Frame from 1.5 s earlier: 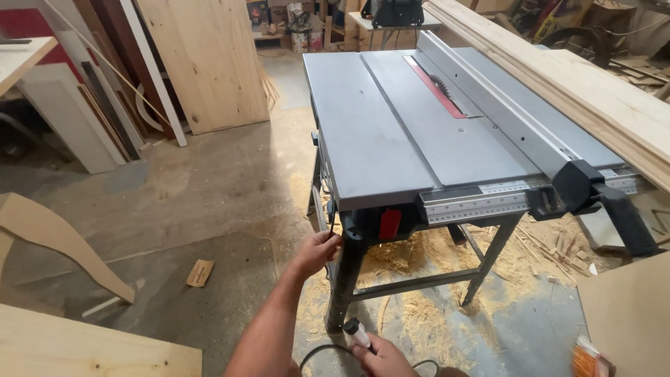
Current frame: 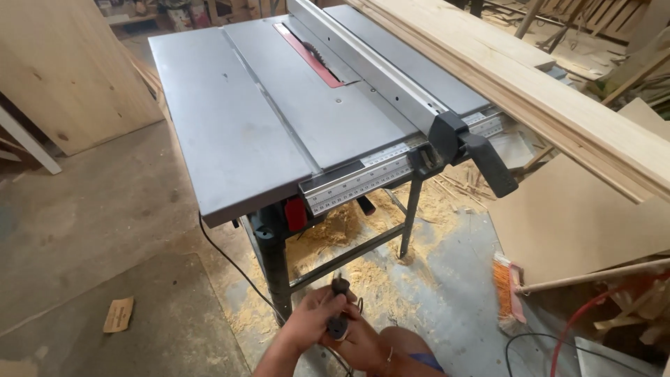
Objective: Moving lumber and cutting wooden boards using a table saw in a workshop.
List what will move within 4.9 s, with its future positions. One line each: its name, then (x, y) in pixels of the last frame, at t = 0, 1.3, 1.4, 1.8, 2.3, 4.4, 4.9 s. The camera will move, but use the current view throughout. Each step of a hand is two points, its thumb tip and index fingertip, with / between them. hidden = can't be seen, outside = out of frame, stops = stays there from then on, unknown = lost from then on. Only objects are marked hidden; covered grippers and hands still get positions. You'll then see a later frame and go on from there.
long pine board: (513, 79) (513, 79) (513, 79) (513, 79) (513, 79) (513, 79) outside
white extension cord socket: (337, 326) (361, 290) (362, 290) (361, 285) (356, 289) hidden hidden
left hand: (342, 291)/(352, 302) (335, 305)/(330, 292) (336, 305)/(329, 292) (338, 301)/(331, 292) (337, 302)/(327, 296) unknown
right hand: (322, 332)/(321, 338) (368, 295)/(355, 277) (367, 295)/(356, 278) (358, 291)/(353, 277) (347, 302)/(340, 286) (571, 151)/(581, 137) (566, 189)/(591, 131)

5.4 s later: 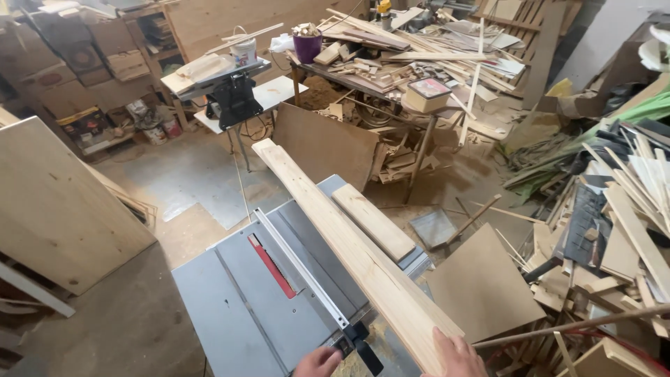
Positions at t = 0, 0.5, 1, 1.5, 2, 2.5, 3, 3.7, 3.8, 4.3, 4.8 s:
long pine board: (351, 246) (340, 271) (249, 245) (214, 240) (213, 253) (204, 258) (194, 260) (202, 248) (202, 251) (207, 273) (179, 182)
left hand: (350, 340)/(353, 347) (351, 289)/(355, 289) (241, 233)/(277, 224) (212, 233)/(243, 230) (203, 249)/(235, 234) (170, 260)/(204, 234) (187, 250)/(222, 243) (202, 242)/(230, 235) (199, 244)/(229, 236) (186, 244)/(235, 251) (160, 214)/(187, 244)
right hand: (422, 376)/(435, 326) outside/(436, 350) (248, 347)/(262, 298) (172, 375)/(213, 284) (198, 369)/(238, 290) (199, 349)/(245, 282) outside/(181, 325) outside/(204, 308) outside/(203, 315) outside outside

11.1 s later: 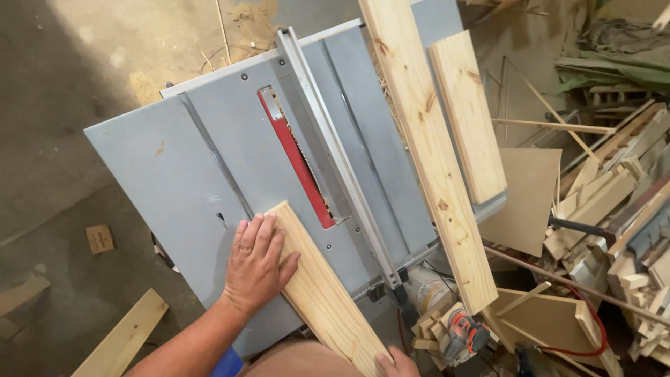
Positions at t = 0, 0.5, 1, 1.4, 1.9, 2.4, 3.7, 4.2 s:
long pine board: (330, 304) (308, 299) (322, 316) stops
aluminium rip fence with black handle: (340, 162) (340, 162) (334, 167) (329, 166) (318, 169) stops
left hand: (298, 252)/(282, 229) (341, 270)/(335, 226) (347, 257)/(369, 225) (353, 256)/(364, 231) (357, 263)/(356, 237) (360, 269)/(355, 240) (365, 277)/(354, 240) (365, 276)/(352, 239)
right hand: (376, 349)/(383, 362) (370, 354)/(378, 340) (387, 309)/(397, 288) (384, 311)/(394, 289) (376, 316)/(384, 293) (376, 317)/(385, 293) (401, 295)/(383, 298) (406, 293)/(382, 297)

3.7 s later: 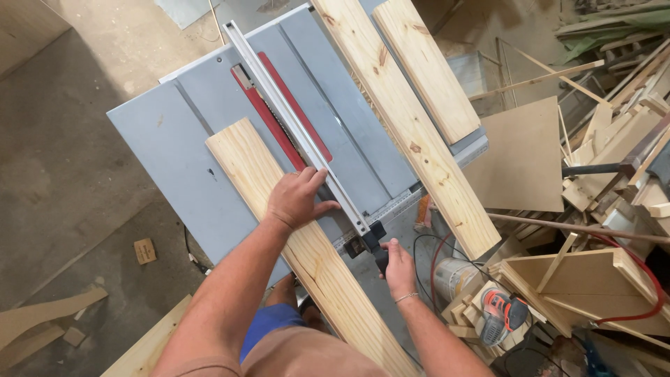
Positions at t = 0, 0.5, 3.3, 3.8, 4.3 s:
long pine board: (310, 251) (310, 251) (301, 172) (306, 175) (310, 233)
left hand: (340, 205)/(325, 173) (340, 205)/(324, 172) (290, 186)/(287, 159) (287, 183)/(288, 158) (303, 182)/(307, 157)

